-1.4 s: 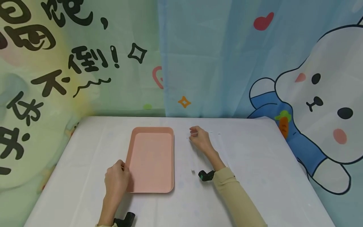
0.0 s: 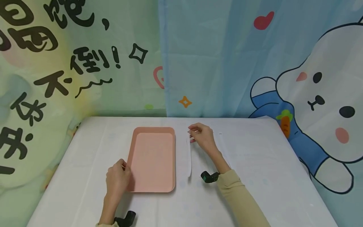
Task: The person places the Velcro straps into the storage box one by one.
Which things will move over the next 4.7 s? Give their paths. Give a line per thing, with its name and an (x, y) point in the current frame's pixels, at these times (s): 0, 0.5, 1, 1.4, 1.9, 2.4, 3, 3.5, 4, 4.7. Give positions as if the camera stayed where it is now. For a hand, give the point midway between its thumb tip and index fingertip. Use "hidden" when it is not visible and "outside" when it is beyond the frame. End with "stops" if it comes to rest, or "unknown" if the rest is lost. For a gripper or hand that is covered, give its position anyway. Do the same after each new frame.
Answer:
white Velcro strap: (189, 156) (181, 155) (168, 156) (159, 157) (147, 158) (139, 159) (133, 162) stops
right hand: (196, 129) (190, 128) (178, 129) (170, 131) (161, 133) (152, 134) (146, 139) (144, 143) (150, 141) (160, 142)

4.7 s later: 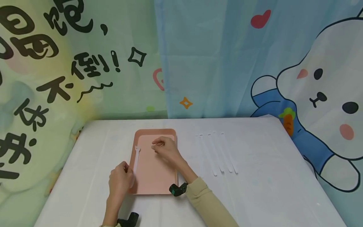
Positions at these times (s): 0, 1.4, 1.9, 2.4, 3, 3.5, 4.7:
right hand: (161, 144) (190, 142) (203, 138) (205, 136) (209, 134) (209, 133) (208, 130)

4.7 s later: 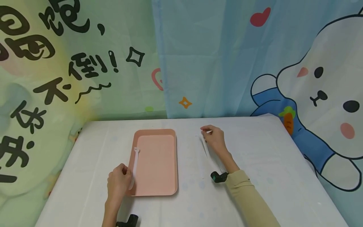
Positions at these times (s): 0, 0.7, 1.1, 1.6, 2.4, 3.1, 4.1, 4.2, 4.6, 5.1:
white Velcro strap: (206, 153) (202, 156) (194, 156) (181, 158) (171, 158) (152, 159) (143, 162) (142, 165) (140, 167) (139, 169)
right hand: (208, 130) (205, 127) (200, 127) (190, 129) (176, 130) (162, 129) (157, 138) (155, 138) (152, 141) (154, 143)

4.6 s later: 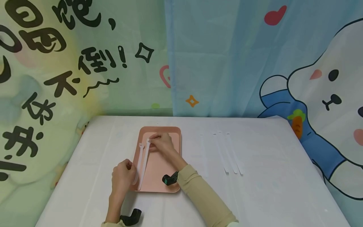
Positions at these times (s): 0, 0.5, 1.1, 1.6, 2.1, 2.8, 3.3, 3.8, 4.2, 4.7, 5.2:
right hand: (158, 138) (159, 141) (164, 139) (174, 138) (183, 134) (199, 133) (211, 132) (211, 133) (209, 133) (209, 133) (206, 130)

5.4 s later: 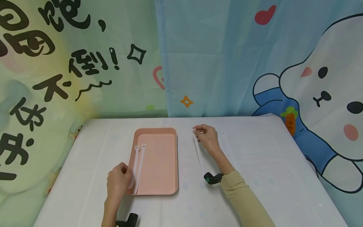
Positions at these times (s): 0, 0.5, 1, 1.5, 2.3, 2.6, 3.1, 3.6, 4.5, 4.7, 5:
white Velcro strap: (198, 154) (196, 155) (188, 156) (175, 156) (163, 159) (158, 160) (153, 161) (151, 163) (148, 165) stops
right hand: (201, 129) (198, 127) (194, 126) (185, 126) (173, 131) (170, 133) (165, 135) (162, 137) (158, 139) stops

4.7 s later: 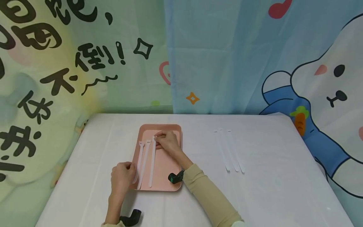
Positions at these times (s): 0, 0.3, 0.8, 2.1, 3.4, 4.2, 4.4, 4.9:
right hand: (163, 136) (163, 136) (164, 135) (181, 134) (218, 133) (225, 130) stops

